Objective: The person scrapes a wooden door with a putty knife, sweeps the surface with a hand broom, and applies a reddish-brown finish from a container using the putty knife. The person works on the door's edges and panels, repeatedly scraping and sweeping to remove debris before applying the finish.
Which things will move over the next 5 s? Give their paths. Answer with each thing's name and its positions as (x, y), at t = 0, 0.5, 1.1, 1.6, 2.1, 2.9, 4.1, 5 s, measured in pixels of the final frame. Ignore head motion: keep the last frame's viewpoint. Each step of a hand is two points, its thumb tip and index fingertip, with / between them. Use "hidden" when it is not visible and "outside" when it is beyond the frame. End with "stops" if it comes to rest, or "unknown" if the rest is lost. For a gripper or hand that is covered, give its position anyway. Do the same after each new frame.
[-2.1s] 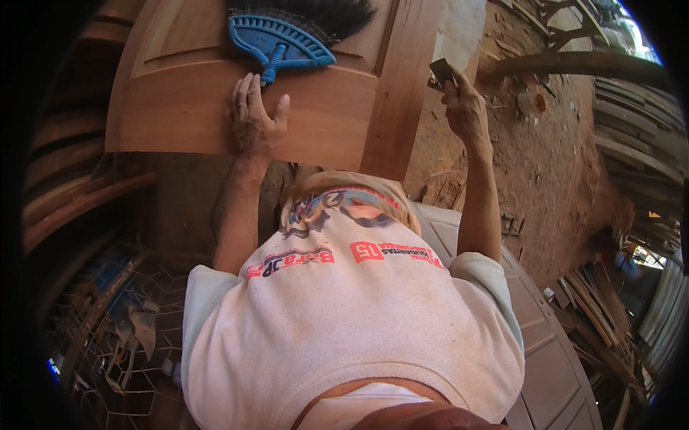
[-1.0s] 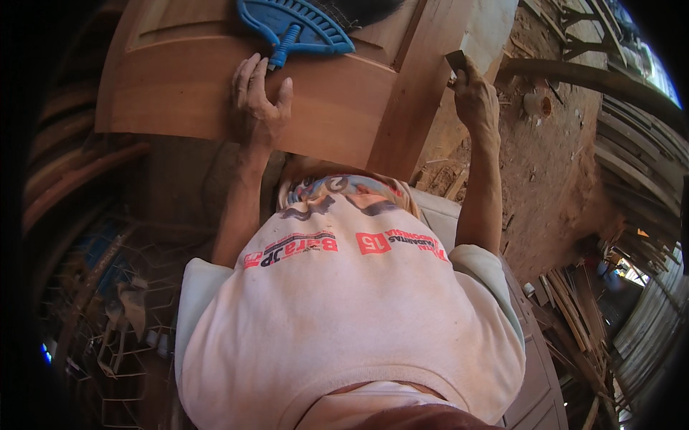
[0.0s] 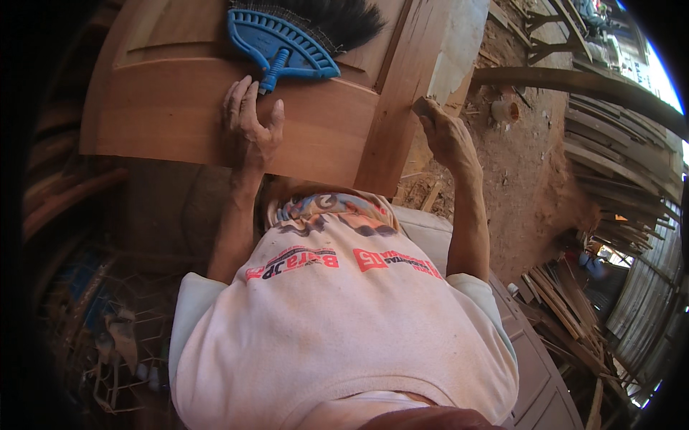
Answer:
putty knife with wooden handle: (426, 111) (437, 111) (437, 76) (438, 67) (432, 29) (423, 47) (427, 61) (423, 44)
left hand: (278, 100)/(258, 81) (278, 102)/(258, 81) (271, 101)/(255, 83) (160, 75)/(140, 76) (147, 75)/(122, 88) (150, 69)/(126, 79) (156, 66)/(130, 75) (155, 67)/(129, 74)
right hand: (427, 115)/(428, 101) (440, 118)/(444, 105) (437, 79)/(443, 72) (440, 72)/(444, 62) (433, 33)/(436, 20) (423, 48)/(427, 38) (426, 67)/(431, 51) (418, 47)/(423, 36)

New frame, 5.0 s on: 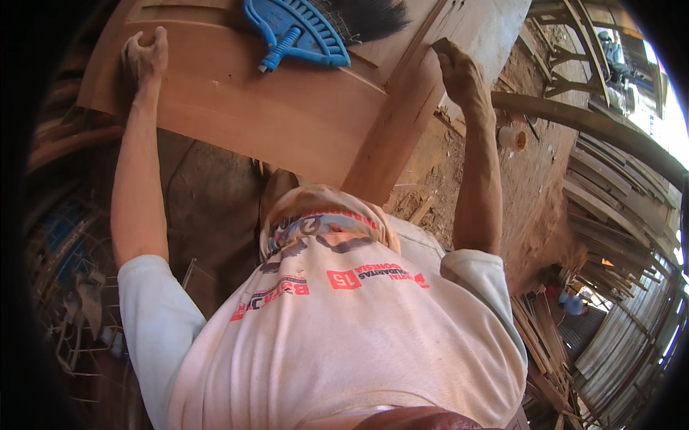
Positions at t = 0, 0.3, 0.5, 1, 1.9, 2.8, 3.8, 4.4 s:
putty knife with wooden handle: (446, 52) (433, 69) (430, 84) (411, 125) (401, 120) (386, 153) (405, 121) (396, 129)
left hand: (163, 28)/(138, 32) (166, 26)/(138, 30) (167, 27)/(139, 30) (166, 26)/(144, 27) (165, 27)/(143, 27) (173, 20)/(150, 24) (161, 27)/(145, 32) (167, 24)/(148, 29)
right hand: (440, 54)/(447, 43) (430, 73)/(429, 66) (430, 89)/(434, 74) (414, 139)/(420, 118) (402, 127)/(407, 117) (384, 162)/(392, 145) (403, 126)/(414, 114) (396, 136)/(404, 129)

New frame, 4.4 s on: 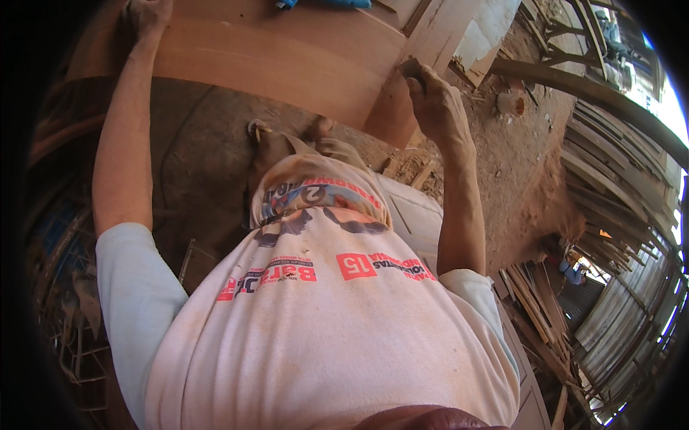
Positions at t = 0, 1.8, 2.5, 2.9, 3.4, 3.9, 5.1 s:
putty knife with wooden handle: (412, 73) (443, 27) (432, 46) (424, 59) (445, 31) (444, 28) (447, 54)
right hand: (414, 79)/(419, 74) (440, 23)/(447, 30) (429, 44)/(438, 50) (421, 61)/(431, 69) (445, 31)/(449, 39) (443, 28)/(447, 35) (441, 71)/(445, 56)

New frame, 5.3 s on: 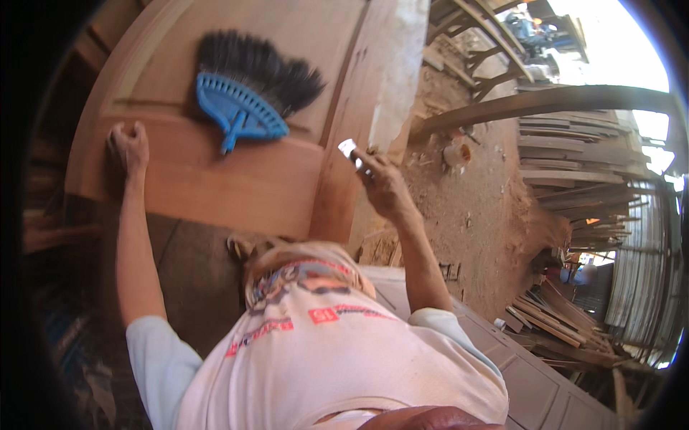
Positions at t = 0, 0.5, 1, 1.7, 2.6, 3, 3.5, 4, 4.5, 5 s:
putty knife with wooden handle: (354, 157) (337, 149) (340, 170) (352, 132) (357, 127) (340, 148) (331, 161) (324, 200) (345, 147) (363, 102)
left hand: (138, 122)/(123, 123) (139, 120)/(122, 121) (127, 125)/(117, 128) (128, 125)/(119, 129) (120, 125)/(108, 126) (123, 127)/(116, 131) (123, 127)/(114, 131) (130, 122)/(121, 127) (136, 121)/(122, 121) (140, 121)/(126, 122)
right hand: (360, 173)/(357, 152) (354, 165)/(343, 151) (352, 177)/(340, 163) (358, 147)/(354, 133) (376, 130)/(360, 118) (356, 138)/(335, 141) (355, 154)/(334, 154) (346, 198)/(330, 191) (356, 164)/(347, 148) (364, 114)/(361, 103)

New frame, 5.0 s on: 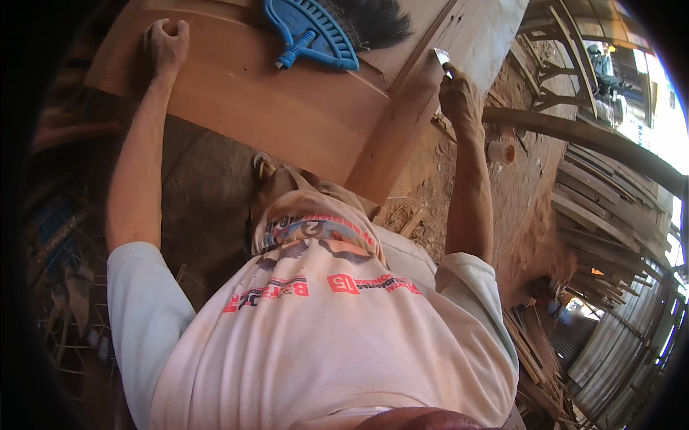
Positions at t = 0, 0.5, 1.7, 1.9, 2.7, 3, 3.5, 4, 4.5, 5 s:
putty knife with wooden handle: (446, 66) (452, 66) (419, 132) (440, 124) (446, 93) (439, 92) (412, 93) (443, 48) (451, 33) (463, 31)
left hand: (184, 20)/(168, 19) (174, 21)/(158, 22) (167, 25)/(151, 25) (165, 26)/(149, 26) (167, 25)/(152, 25) (172, 24)/(157, 25) (175, 23)/(161, 24) (178, 21)/(161, 22) stops
right hand: (443, 78)/(442, 66) (457, 79)/(457, 66) (441, 139)/(436, 122) (448, 146)/(444, 126) (447, 117)/(446, 100) (438, 114)/(438, 98) (425, 105)/(427, 91) (443, 59)/(441, 54) (455, 44)/(453, 43) (462, 44)/(459, 45)

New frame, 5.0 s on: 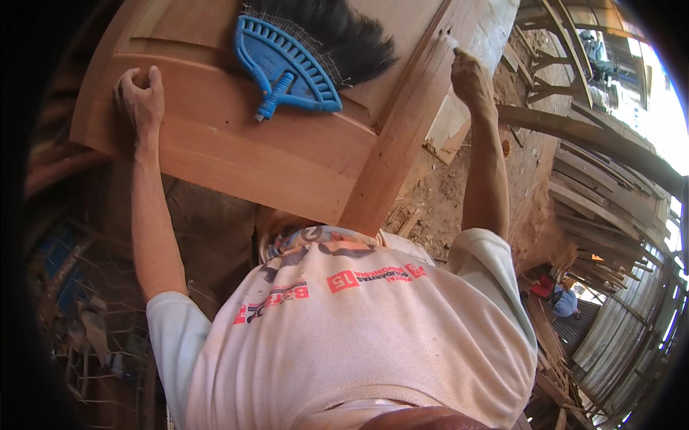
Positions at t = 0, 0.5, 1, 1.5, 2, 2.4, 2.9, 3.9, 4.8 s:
putty knife with wooden handle: (454, 46) (427, 120) (364, 148) (178, 197) (199, 210) (171, 208) (186, 170) (177, 157) (181, 166)
blue hand broom with black bristles: (305, 52) (305, 52) (305, 52) (306, 36) outside (298, 153) (497, 129) (495, 110) (502, 29)
left hand: (156, 65)/(137, 67) (156, 65)/(137, 66) (275, 146)/(288, 123) (170, 188)/(192, 164) (187, 200)/(212, 185) (160, 197)/(180, 180) (174, 162)/(194, 142) (169, 150)/(180, 133) (172, 155)/(184, 143)
right hand: (454, 62)/(450, 61) (449, 125)/(446, 111) (363, 184)/(371, 163) (277, 130)/(267, 75) (314, 4)/outside (363, 185)/(368, 157) (508, 166)/(510, 159) (520, 145)/(516, 138) (525, 38)/(522, 38)

